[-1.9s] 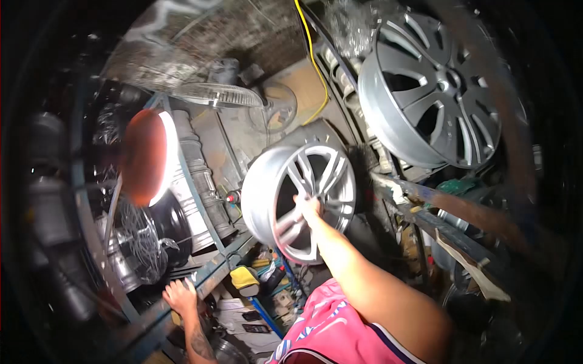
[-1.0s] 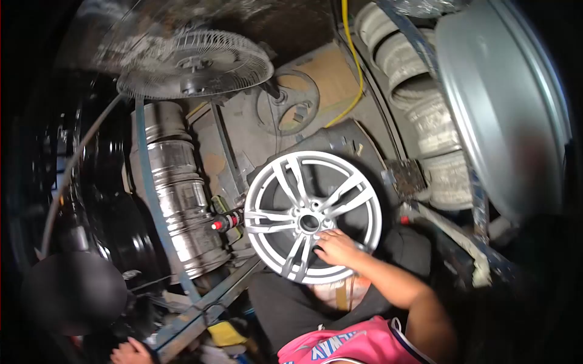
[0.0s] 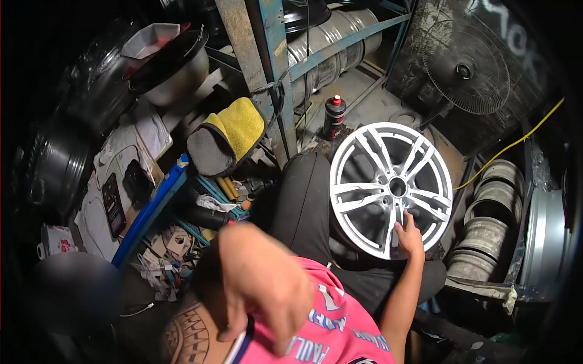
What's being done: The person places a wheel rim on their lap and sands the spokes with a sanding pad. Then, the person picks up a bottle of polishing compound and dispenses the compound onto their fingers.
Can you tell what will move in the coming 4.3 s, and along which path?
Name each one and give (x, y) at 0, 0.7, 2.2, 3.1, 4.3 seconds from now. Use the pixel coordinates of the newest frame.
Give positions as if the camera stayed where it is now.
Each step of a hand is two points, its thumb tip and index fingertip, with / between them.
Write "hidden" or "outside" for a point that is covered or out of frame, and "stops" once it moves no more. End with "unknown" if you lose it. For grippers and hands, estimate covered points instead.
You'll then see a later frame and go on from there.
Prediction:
silver double-spoke wheel rim: (394, 188) (394, 189) (404, 196) (407, 198) (413, 206)
left hand: (256, 347)/(286, 334) (367, 278)/(338, 259) (360, 159)/(357, 162) (394, 175)/(377, 177) (385, 202)/(378, 191)
right hand: (395, 225)/(406, 212) (393, 224)/(406, 212) (410, 207)/(426, 209) (424, 206)/(431, 201) (445, 233)/(458, 226)

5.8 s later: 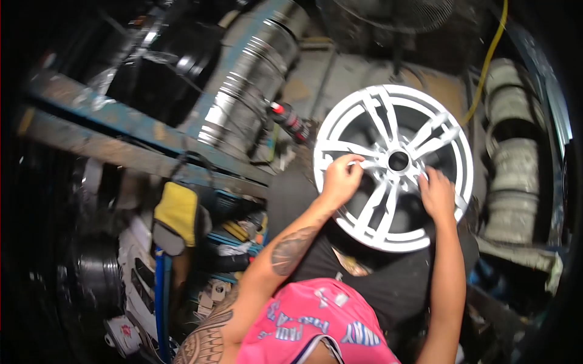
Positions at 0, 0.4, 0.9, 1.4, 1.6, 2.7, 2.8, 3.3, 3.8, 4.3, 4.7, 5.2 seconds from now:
silver double-spoke wheel rim: (396, 164) (397, 164) (402, 176) stops
left hand: (359, 164)/(361, 164) (364, 162)/(349, 166) (371, 244)/(370, 217) (361, 258)/(363, 238) (378, 265)/(376, 250) (353, 270)/(361, 241) (354, 265)/(358, 235) (374, 227)/(372, 203) (390, 203)/(390, 196) (371, 227)/(374, 212) (350, 265)/(357, 236) (340, 247)/(340, 214)
right hand: (420, 178)/(427, 169) (412, 176)/(421, 167) (430, 170)/(436, 168) (429, 186)/(432, 178) (427, 182)/(431, 174) (418, 186)/(420, 179) (415, 189)/(418, 185) (413, 188)/(417, 182) (411, 183)/(415, 174) stops

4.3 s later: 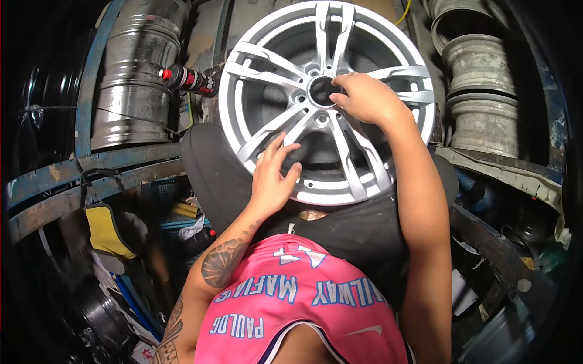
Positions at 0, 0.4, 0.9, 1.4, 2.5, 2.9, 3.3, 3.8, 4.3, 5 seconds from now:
black bottle with red cap: (199, 240) (199, 240) (199, 240) (199, 240) (199, 240) (199, 240) (199, 240) (200, 243) (192, 228) (183, 201)
left hand: (297, 167)/(297, 147) (291, 217)/(285, 182) (272, 199)/(255, 164) (255, 195)/(242, 164) (227, 189)/(213, 164) (219, 194)/(203, 172) (210, 228)/(207, 228) (199, 231)/(209, 240) (196, 219)/(199, 227) (218, 250)/(215, 240)
right hand: (335, 98)/(339, 85) (335, 102)/(338, 88) (334, 102)/(338, 89) (335, 103)/(337, 89) (337, 92)/(336, 83) (355, 71)/(362, 66) (354, 73)/(361, 68) (354, 72)/(361, 68) (357, 72)/(363, 64) (358, 71)/(364, 64)

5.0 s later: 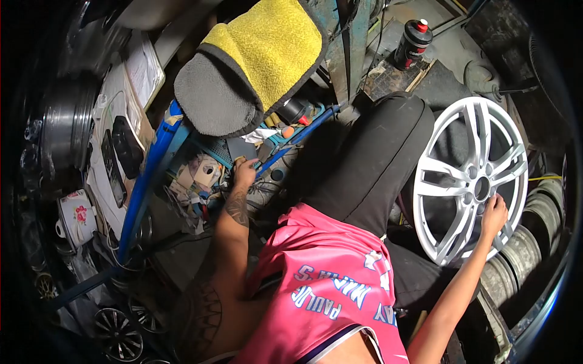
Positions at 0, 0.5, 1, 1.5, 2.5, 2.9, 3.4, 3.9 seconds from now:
small grey sanding pad: (266, 150) (265, 149) (266, 140) (409, 237) hidden hidden hidden hidden
left hand: (251, 169)/(256, 158) (263, 156)/(262, 151) (258, 142)/(258, 146) (403, 228)/(402, 225) (389, 184)/(406, 172) stops
right hand: (495, 196)/(497, 194) (494, 196)/(497, 195) (493, 197)/(497, 194) (391, 242)/(397, 231) (421, 200)/(425, 182) (419, 199)/(422, 180) (418, 200)/(421, 181) (419, 195)/(423, 178)

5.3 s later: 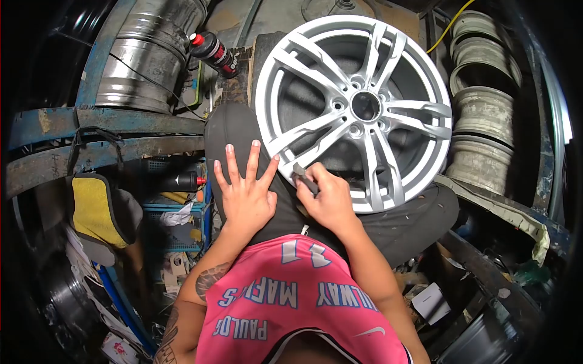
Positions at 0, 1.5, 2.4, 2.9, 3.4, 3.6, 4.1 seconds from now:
small grey sanding pad: (305, 179) (308, 160) (363, 138) (395, 112) (394, 110) (398, 105) (403, 101)
left hand: (264, 190)/(277, 158) (266, 184)/(273, 161) (288, 184)/(276, 152) (291, 196)/(280, 163) (293, 139)/(270, 101) (284, 109)/(277, 72) (304, 173)/(279, 133)
right hand: (299, 184)/(309, 180) (303, 163)/(304, 153) (359, 148)/(362, 130) (393, 118)/(393, 107) (393, 118)/(394, 106) (397, 112)/(399, 101) (402, 109)/(403, 99)

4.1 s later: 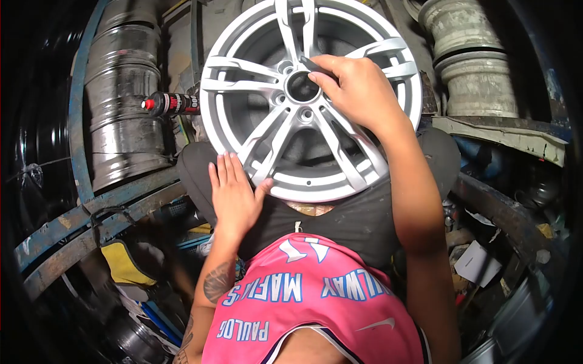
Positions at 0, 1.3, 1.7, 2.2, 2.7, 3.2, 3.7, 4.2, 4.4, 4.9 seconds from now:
small grey sanding pad: (312, 66) (334, 52) (334, 52) (417, 31) (455, 43) (443, 27) (434, 18) (429, 18) (436, 19) (403, 29)
left hand: (268, 179)/(231, 154) (300, 215)/(300, 191) (342, 151)/(340, 134) (364, 185)/(357, 140) (383, 173)/(391, 146) (417, 129)/(413, 91) (414, 126)/(413, 92) (373, 164)/(383, 132) (353, 136)/(336, 91) (360, 100)/(359, 69)
right hand: (313, 75)/(314, 63) (333, 60)/(335, 47) (332, 59)/(333, 46) (406, 32)/(406, 19) (445, 33)/(439, 23) (433, 23)/(430, 19) (425, 17)/(422, 13) (417, 17)/(413, 17) (425, 19)/(420, 16) (392, 34)/(399, 35)

